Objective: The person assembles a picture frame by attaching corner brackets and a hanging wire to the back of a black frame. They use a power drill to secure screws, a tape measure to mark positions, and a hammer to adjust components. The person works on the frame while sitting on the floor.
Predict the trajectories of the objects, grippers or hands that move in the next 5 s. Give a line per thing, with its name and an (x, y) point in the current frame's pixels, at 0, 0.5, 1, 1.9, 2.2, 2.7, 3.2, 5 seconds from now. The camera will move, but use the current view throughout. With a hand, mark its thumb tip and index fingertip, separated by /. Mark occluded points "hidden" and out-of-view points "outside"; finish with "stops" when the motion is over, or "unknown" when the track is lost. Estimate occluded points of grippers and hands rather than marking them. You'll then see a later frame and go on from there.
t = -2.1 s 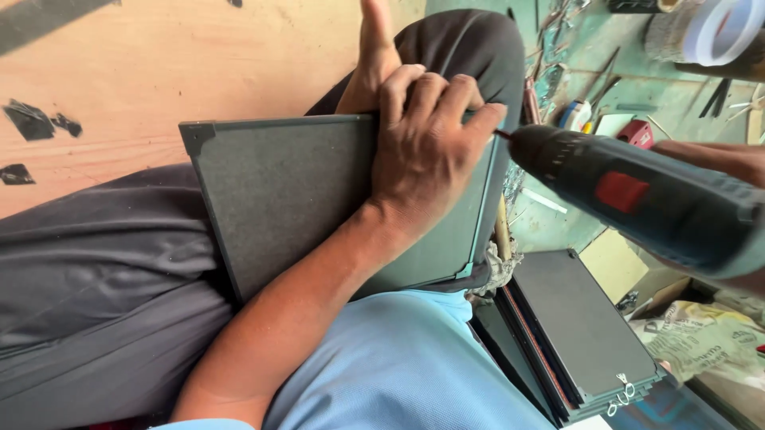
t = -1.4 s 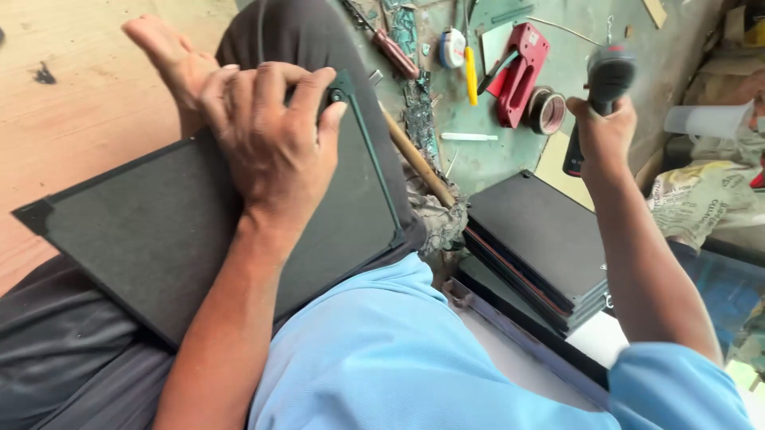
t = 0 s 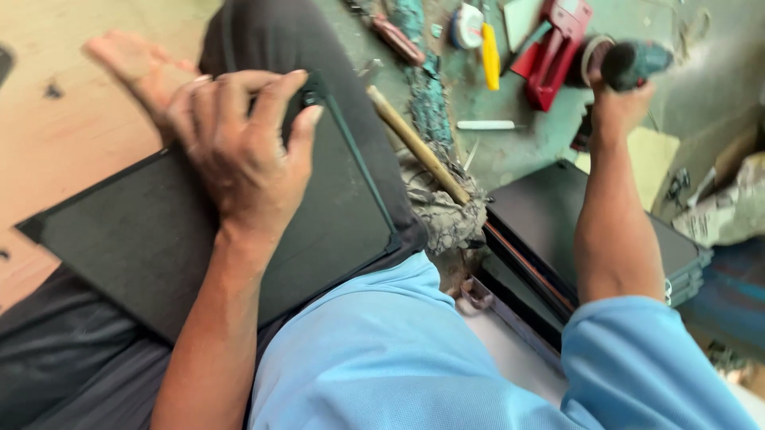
black picture frame: (221, 215) (243, 236) (265, 226) (217, 210) (200, 201) (198, 188) (199, 172) (199, 189)
cordless power drill: (624, 74) (601, 85) (607, 63) stops
round black rubber foot: hidden hidden hidden hidden hidden outside (328, 133) (350, 124)
left hand: (317, 114)/(303, 88) (332, 118)/(303, 85) (353, 117)/(309, 84) outside outside outside (340, 144)/(335, 120) (348, 143)/(350, 106)
right hand: (595, 72)/(632, 74) (584, 83)/(591, 71) (585, 53)/(590, 44) (281, 154)/(265, 103) (264, 142)/(245, 94) (266, 137)/(232, 85) (395, 71)/(385, 37) unknown

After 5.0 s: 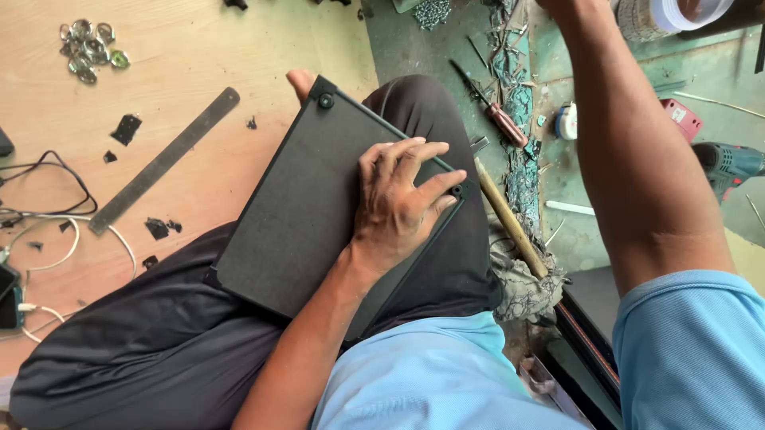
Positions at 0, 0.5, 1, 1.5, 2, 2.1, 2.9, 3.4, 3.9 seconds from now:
black picture frame: (335, 215) (339, 218) (318, 218) stops
small metal screw: hidden hidden hidden (487, 190) (459, 189) (455, 191) (445, 188) stops
left hand: (451, 203)/(461, 178) (449, 201)/(455, 172) (443, 197)/(432, 190) (440, 193)/(430, 189) (436, 192)/(427, 185) (435, 193)/(428, 184) (438, 192)/(424, 184) (435, 184)/(409, 131) (435, 188)/(402, 130)

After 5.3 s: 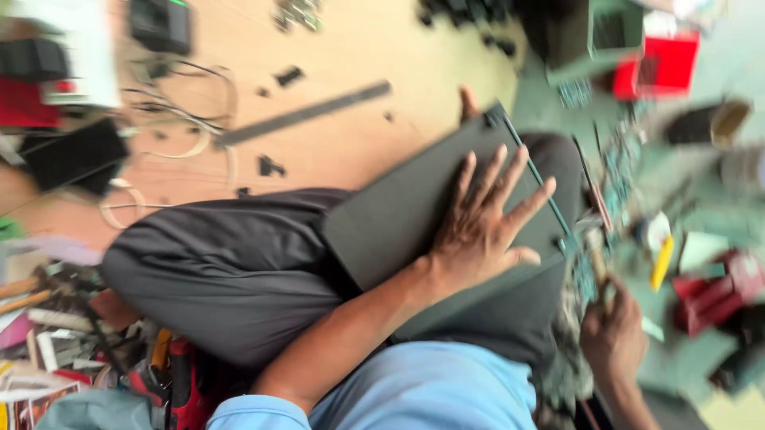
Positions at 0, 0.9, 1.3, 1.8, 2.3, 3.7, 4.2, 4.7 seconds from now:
black picture frame: (445, 227) (422, 219) (401, 212) (424, 223) (464, 214) (481, 232) stops
round black rubber foot: (561, 244) (521, 237) (492, 229) (546, 238) (603, 247) (667, 295) stops
small metal screw: hidden hidden hidden hidden (605, 246) (669, 295) stops
wooden-handled hammer: (601, 275) hidden hidden (571, 283) stops
steel ruler: (305, 113) (305, 113) (305, 113) (305, 113) (305, 113) hidden hidden (308, 80)
left hand: (533, 264)/(549, 180) (270, 95)/outside (277, 102)/(262, 3) (254, 69)/(235, 0) (266, 69)/outside unknown
right hand: (598, 303)/(616, 279) (469, 274)/(475, 234) (460, 266)/(462, 229) (467, 273)/(468, 235) (489, 275)/(492, 238) (653, 238)/(763, 225) (638, 236)/(730, 236) (629, 233)/(728, 233)

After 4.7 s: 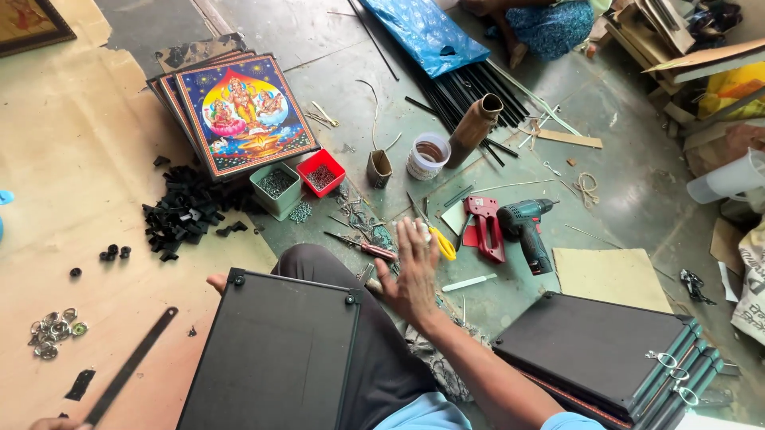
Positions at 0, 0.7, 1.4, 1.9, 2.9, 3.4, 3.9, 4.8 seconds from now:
black picture frame: (273, 358) (236, 386) (232, 378) (228, 364) (230, 376) (263, 369) stops
round black rubber foot: (350, 300) (297, 328) (304, 311) hidden hidden (345, 320) stops
small metal screw: (350, 299) (286, 333) (283, 319) hidden hidden hidden hidden (340, 317)
steel ruler: (129, 368) outside outside outside stops
left hand: (28, 372)/(26, 361) (11, 427)/outside (58, 410)/(36, 410) (86, 319)/(70, 317) (62, 334)/(48, 337) unknown
right hand: (377, 262)/(402, 223) (323, 323)/(329, 279) (313, 323)/(321, 279) (302, 336)/(303, 291) (302, 341)/(298, 296) (345, 328)/(353, 259) (564, 181)/(493, 140) (548, 200)/(497, 168)

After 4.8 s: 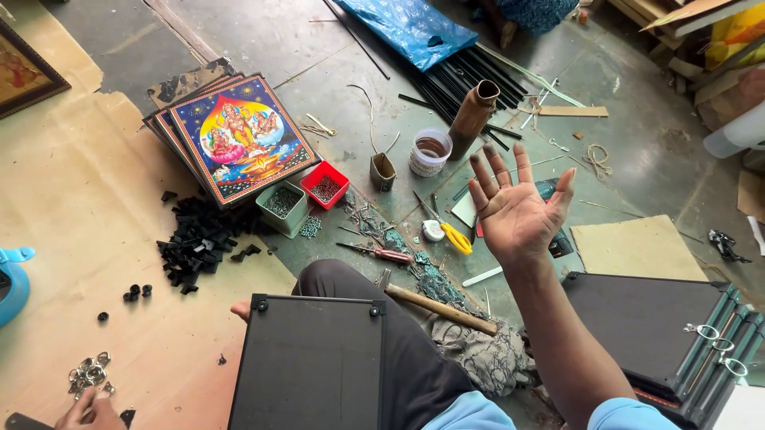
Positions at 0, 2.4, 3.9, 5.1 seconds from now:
black picture frame: (308, 373) (308, 373) (291, 374) (293, 378)
cordless power drill: (552, 215) (536, 204) (432, 271) (389, 305)
small metal screw: (374, 311) hidden (359, 304) hidden
left hand: (99, 391)/(95, 386) (79, 393)/(79, 388) (365, 299)/(369, 300) (364, 298)/(368, 306)
right hand: (578, 169)/(517, 140) (527, 222)/(550, 195) (482, 255)/(464, 244) (475, 303)/(454, 283)

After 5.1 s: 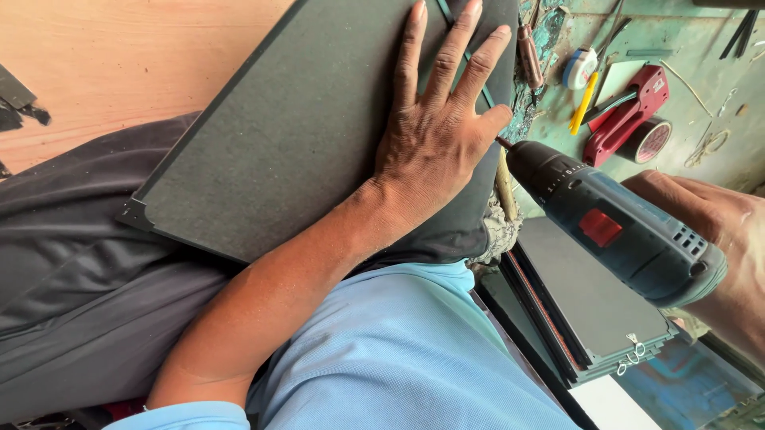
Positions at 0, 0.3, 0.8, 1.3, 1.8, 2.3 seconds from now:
black picture frame: (313, 131) (303, 127) (273, 111) (258, 107) (274, 111) (204, 82)
cordless power drill: (616, 225) (631, 230) outside (689, 151) (667, 165) (667, 165)
round black rubber foot: hidden hidden (437, 113) (414, 110) hidden hidden
left hand: (484, 115)/(476, 130) (489, 121)/(486, 131) (492, 136)/(505, 110) (495, 142)/(514, 99) (522, 176)/(530, 128) (96, 186)/(33, 133)
right hand: (620, 261)/(620, 218) (623, 243)/(626, 211) (683, 167)/(697, 153) (639, 149)/(670, 163) (616, 189)/(658, 188) (546, 109)/(566, 69)

